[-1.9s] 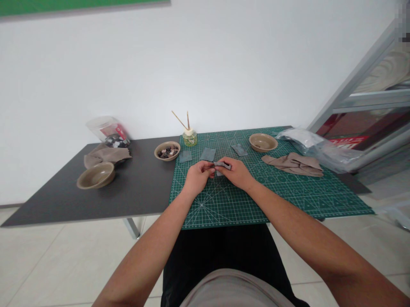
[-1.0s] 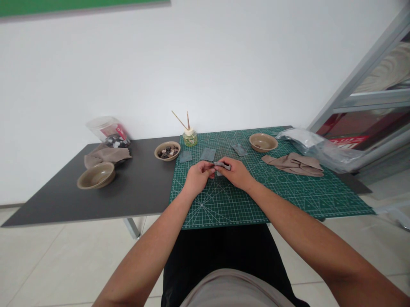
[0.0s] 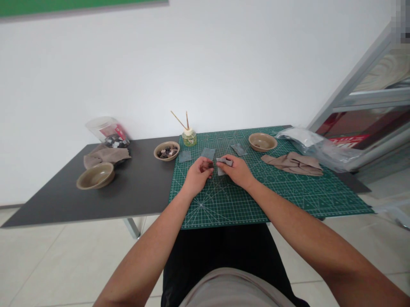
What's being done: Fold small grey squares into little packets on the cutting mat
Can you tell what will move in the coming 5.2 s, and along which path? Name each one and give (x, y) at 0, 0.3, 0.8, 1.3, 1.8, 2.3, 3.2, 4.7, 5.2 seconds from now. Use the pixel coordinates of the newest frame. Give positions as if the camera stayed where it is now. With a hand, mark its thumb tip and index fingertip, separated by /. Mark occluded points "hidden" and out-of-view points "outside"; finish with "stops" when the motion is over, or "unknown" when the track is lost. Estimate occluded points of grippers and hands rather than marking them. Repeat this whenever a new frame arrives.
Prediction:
small grey square sheet: (222, 164) (221, 166) (221, 167) (221, 167) (218, 167) (216, 171) stops
right hand: (218, 164)/(219, 164) (217, 166)/(217, 167) (215, 169)/(217, 169) (215, 171)/(217, 170) (212, 168)/(217, 160) (216, 168)/(213, 166) (218, 176)/(215, 176) (218, 175)/(220, 176) (217, 175)/(220, 176)

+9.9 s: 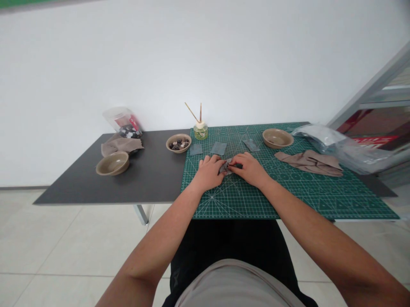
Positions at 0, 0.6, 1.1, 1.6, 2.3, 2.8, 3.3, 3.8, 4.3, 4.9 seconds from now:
small grey square sheet: (226, 167) (225, 167) (225, 166) (225, 166) (224, 165) (224, 166) (228, 166) (229, 162) stops
left hand: (225, 172)/(226, 163) (226, 172)/(227, 163) (225, 172)/(226, 164) (225, 172)/(225, 160) (225, 172)/(226, 161) (225, 172)/(226, 161) (222, 169)/(226, 167) (221, 167)/(221, 164) stops
right hand: (229, 167)/(232, 169) (228, 171)/(232, 172) (228, 172)/(231, 172) (229, 172)/(232, 172) (228, 169)/(230, 171) (227, 171)/(227, 169) (231, 170)/(228, 162) (230, 169)/(229, 157) (232, 161)/(232, 159) (231, 161)/(227, 160)

